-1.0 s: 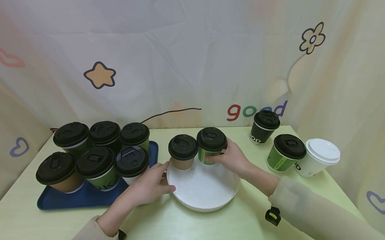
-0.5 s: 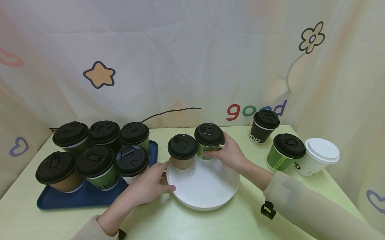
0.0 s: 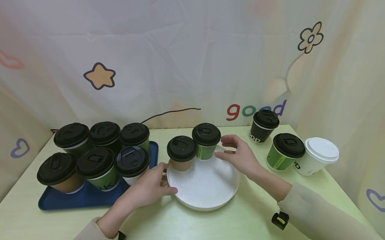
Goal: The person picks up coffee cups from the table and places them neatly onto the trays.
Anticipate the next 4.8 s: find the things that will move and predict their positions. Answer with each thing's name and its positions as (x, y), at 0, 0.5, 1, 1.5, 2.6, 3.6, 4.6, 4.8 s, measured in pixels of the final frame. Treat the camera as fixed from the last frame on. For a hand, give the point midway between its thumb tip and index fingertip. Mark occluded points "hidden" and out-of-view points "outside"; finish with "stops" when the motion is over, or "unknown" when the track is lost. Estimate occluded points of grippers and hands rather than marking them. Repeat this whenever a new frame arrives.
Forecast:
green coffee cup with black lid: (286, 152) (286, 152) (286, 152) (285, 151) (258, 142) (224, 151) stops
right hand: (219, 144) (255, 157) (280, 161) (277, 155) (253, 143) (224, 154) (228, 168) (219, 187)

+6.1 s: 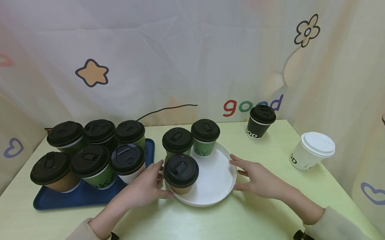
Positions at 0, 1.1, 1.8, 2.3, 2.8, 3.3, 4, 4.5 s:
green coffee cup with black lid: (177, 143) (175, 152) stops
green coffee cup with black lid: (205, 137) (197, 137) stops
white coffee cup with white lid: (312, 151) (312, 151) (312, 151) (312, 151) (312, 151) (311, 152) (295, 151) (264, 152)
brown coffee cup with black lid: (181, 174) (191, 181) stops
left hand: (172, 173) (179, 179) stops
right hand: (229, 170) (233, 155) (259, 157) (295, 176) (312, 161) (301, 153) (288, 149) (260, 150)

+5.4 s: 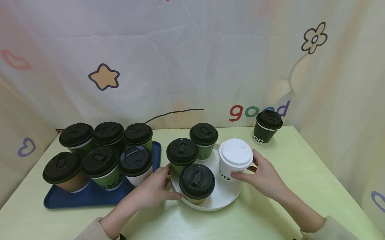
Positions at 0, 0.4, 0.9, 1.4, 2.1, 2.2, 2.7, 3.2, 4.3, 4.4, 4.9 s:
white coffee cup with white lid: (234, 159) (232, 157) (231, 152) stops
black coffee cup with white lettering: (267, 127) (267, 127) (267, 127) (267, 127) (267, 127) (267, 127) (268, 127) (267, 128) (265, 153) (264, 156) (259, 163)
right hand: (234, 158) (231, 156) (229, 152) (236, 153) (265, 134) (266, 131) (265, 127) (263, 127) (261, 152) (260, 154) (256, 161)

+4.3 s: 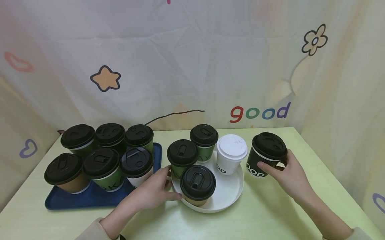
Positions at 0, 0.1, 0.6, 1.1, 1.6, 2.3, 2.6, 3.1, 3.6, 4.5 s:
black coffee cup with white lettering: (266, 155) (264, 157) (260, 165) (254, 174) (235, 177) (231, 178) (232, 180) (231, 178) (234, 179) hidden
right hand: (262, 153) (260, 155) (257, 163) (251, 171) (233, 175) (229, 177) (230, 179) (229, 178) (232, 181) unknown

